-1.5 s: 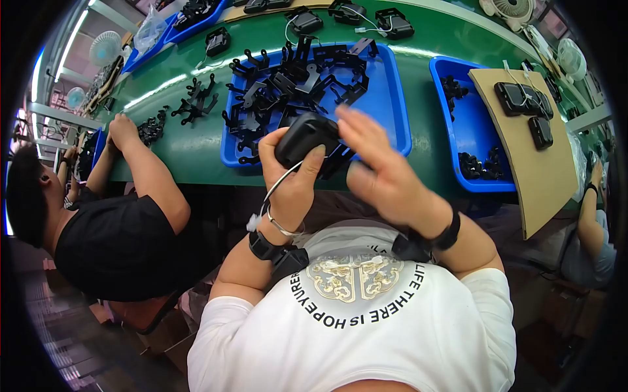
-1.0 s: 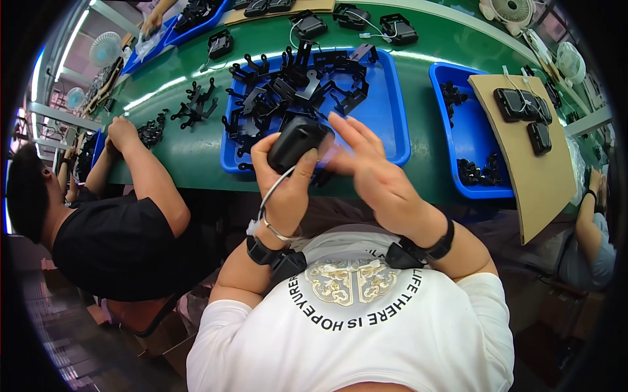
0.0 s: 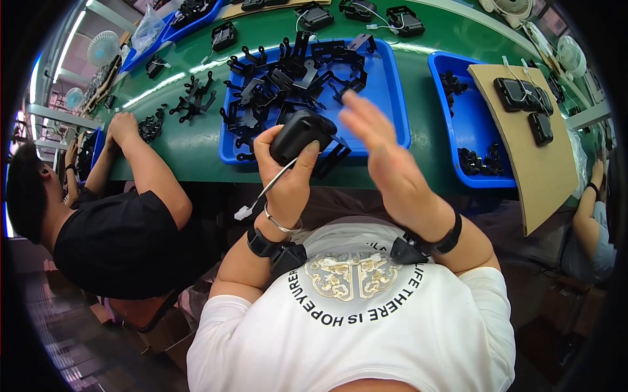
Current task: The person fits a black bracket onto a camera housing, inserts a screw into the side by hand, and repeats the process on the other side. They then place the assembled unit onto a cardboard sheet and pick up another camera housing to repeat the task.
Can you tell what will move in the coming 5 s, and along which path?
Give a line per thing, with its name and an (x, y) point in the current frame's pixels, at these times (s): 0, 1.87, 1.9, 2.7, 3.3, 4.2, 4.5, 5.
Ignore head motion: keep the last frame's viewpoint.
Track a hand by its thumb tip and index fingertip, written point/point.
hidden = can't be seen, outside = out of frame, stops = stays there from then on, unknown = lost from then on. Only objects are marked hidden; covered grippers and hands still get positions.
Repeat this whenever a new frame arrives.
black camera housing with bracket and white cable: (301, 137) (340, 161) (345, 167) (349, 212) (336, 210) (339, 188) (343, 183) (341, 177)
small black thumb screw: hidden hidden hidden hidden (484, 131) (369, 185) (376, 187) (377, 179)
left hand: (314, 148)/(283, 131) (334, 180)/(299, 119) (341, 185)/(306, 118) (343, 187)/(360, 181) (322, 188)/(344, 175) (326, 174)/(328, 154) (355, 195)/(340, 152) (354, 187)/(332, 150)

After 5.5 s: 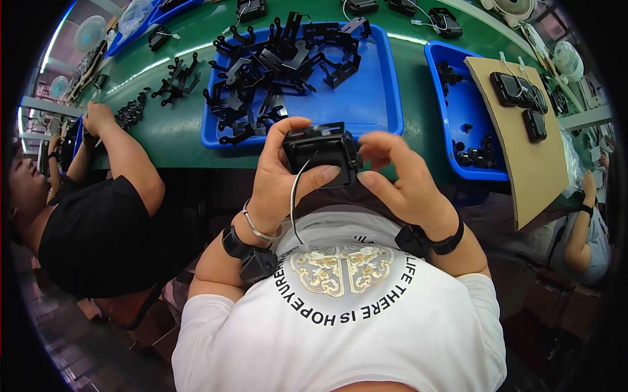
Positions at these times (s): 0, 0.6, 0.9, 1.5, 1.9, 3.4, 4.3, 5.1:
black camera housing with bracket and white cable: (322, 158) (329, 159) (324, 155) (316, 149) (314, 149) (291, 129) (293, 126) (282, 125)
small black thumb screw: (359, 161) (362, 160) (363, 158) (352, 149) (349, 143) hidden hidden hidden
left hand: (338, 170)/(313, 125) (344, 178)/(325, 136) (335, 175)/(320, 136) (334, 167)/(312, 132) (331, 169)/(309, 133) (308, 138)/(284, 120) (311, 137)/(284, 119) (306, 133)/(281, 118)
right hand: (363, 162)/(365, 154) (362, 148)/(365, 163) (379, 145)/(375, 157) (365, 139)/(365, 137) (355, 138)/(357, 131) (321, 175)/(314, 111) (322, 181)/(319, 110) (325, 182)/(334, 108)

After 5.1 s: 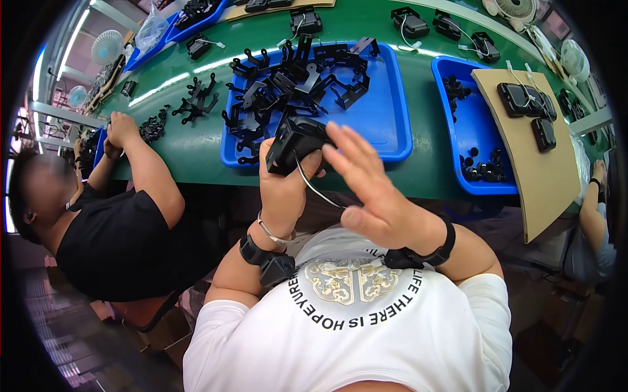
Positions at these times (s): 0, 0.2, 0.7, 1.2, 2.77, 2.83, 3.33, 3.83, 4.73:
black camera housing with bracket and white cable: (297, 146) (299, 144) (328, 152) (351, 157) (356, 165) (355, 164) (358, 165) (360, 168) (369, 176)
left hand: (320, 154)/(297, 139) (324, 155)/(299, 138) (336, 157)/(313, 136) (318, 144)/(329, 125) (320, 154)/(333, 132) (321, 155)/(333, 134) (328, 162)/(337, 139) (330, 170)/(337, 144) (338, 190)/(324, 128)
right hand: (337, 200)/(345, 130) (338, 203)/(341, 131) (381, 152)/(376, 115) (380, 167)/(372, 123) (386, 165)/(375, 135) (386, 165)/(375, 136) (390, 158)/(374, 134) unknown

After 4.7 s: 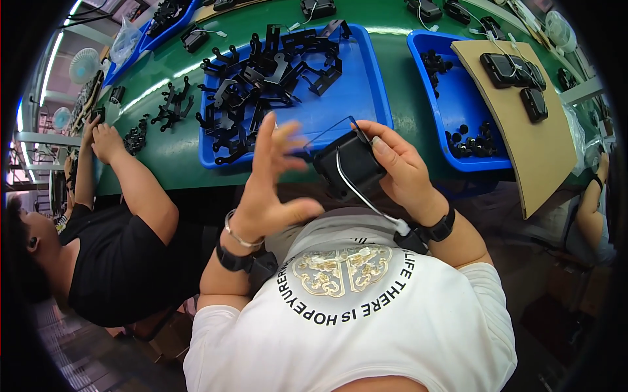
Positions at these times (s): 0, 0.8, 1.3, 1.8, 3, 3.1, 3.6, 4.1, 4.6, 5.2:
black camera housing with bracket and white cable: (347, 162) (339, 224) (335, 218) (337, 221) (340, 167) (340, 163) (341, 156) (345, 155) outside (406, 4)
left hand: (314, 180)/(292, 118) (331, 240)/(340, 198) (329, 235)/(334, 197) (332, 238)/(342, 203) (332, 218)/(319, 133) (335, 209)/(316, 125) (339, 185)/(322, 127) (343, 192)/(328, 119) (337, 205)/(350, 186) (330, 199)/(338, 188)
right hand: (376, 143)/(352, 125) (354, 197)/(329, 167) (356, 190)/(339, 178) (353, 198)/(358, 187) (375, 161)/(354, 152) (379, 152)/(357, 142) (380, 146)/(359, 130) (379, 152)/(360, 125) outside outside/(431, 8)

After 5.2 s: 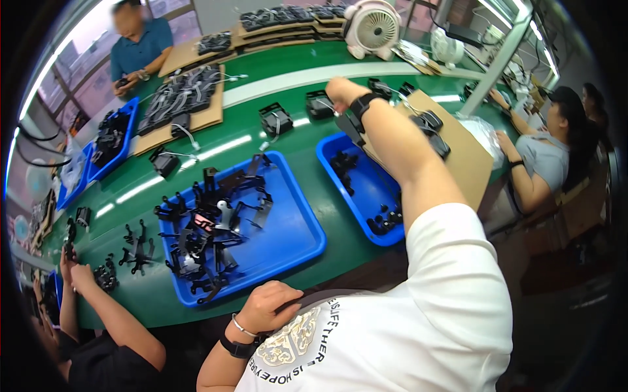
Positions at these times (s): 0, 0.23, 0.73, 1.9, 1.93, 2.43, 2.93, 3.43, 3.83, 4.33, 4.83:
black camera housing with white cable: (438, 147) (438, 147) (432, 146) (262, 327) (264, 328) (263, 333) (258, 312) (270, 304) (271, 306) (278, 307) (274, 301)
black U-shaped bracket: hidden hidden hidden hidden hidden hidden (274, 294) (296, 324) (295, 326) (304, 322) (291, 315)
left hand: (297, 306)/(300, 297) (293, 306)/(297, 297) (294, 305)/(298, 295) (244, 328)/(252, 296) (249, 330)/(257, 300) (250, 337)/(251, 312) (245, 313)/(243, 295) (254, 299)/(257, 285) (255, 298)/(262, 284) (267, 292)/(281, 284) (273, 303)/(263, 283)
right hand: (326, 94)/(330, 101) (381, 77)/(385, 78) (429, 156)/(440, 130) (259, 260)/(249, 242) (253, 260)/(244, 244) (214, 254)/(221, 247) (297, 297)/(287, 296) (317, 321)/(303, 327) (318, 325)/(302, 330) (326, 320)/(307, 323) (310, 323)/(292, 323)

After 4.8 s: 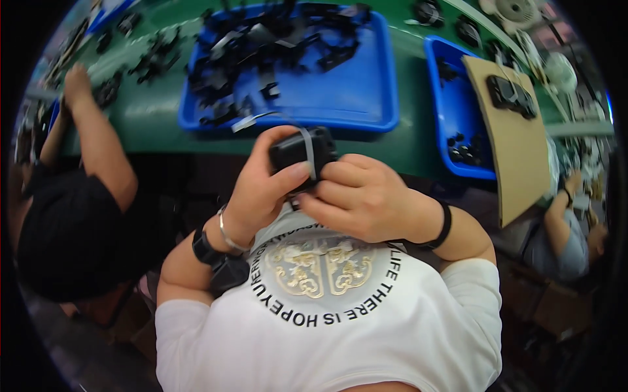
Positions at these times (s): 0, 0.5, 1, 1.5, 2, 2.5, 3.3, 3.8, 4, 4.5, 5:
black camera housing with white cable: (302, 157) (286, 152) (294, 148) (295, 151) (295, 153) (300, 158) (310, 160) (310, 157) (311, 156) (310, 149) (311, 150)
black U-shaped bracket: (312, 186) (294, 184) (299, 182) (304, 189) (303, 191) (308, 195) (314, 198) (315, 195) (316, 194) (318, 188) (320, 188)
small black thumb screw: hidden hidden hidden (360, 148) (336, 150) (338, 157) (349, 161) (352, 159) (348, 156) (347, 149) (348, 149)
left hand: (299, 160)/(295, 132) (282, 148)/(279, 120) (285, 142)/(288, 120) (301, 164)/(286, 116) (308, 170)/(290, 120) (316, 178)/(298, 125) (324, 179)/(306, 125) unknown
right hand: (329, 209)/(310, 197) (452, 126)/(456, 115) (461, 126)/(461, 120) (363, 159)/(364, 137) (339, 161)/(340, 140) (341, 163)/(344, 148) (348, 159)/(353, 163) (355, 148)/(354, 150) (351, 158)/(354, 150) (350, 155)/(348, 142) (352, 149)/(351, 142)

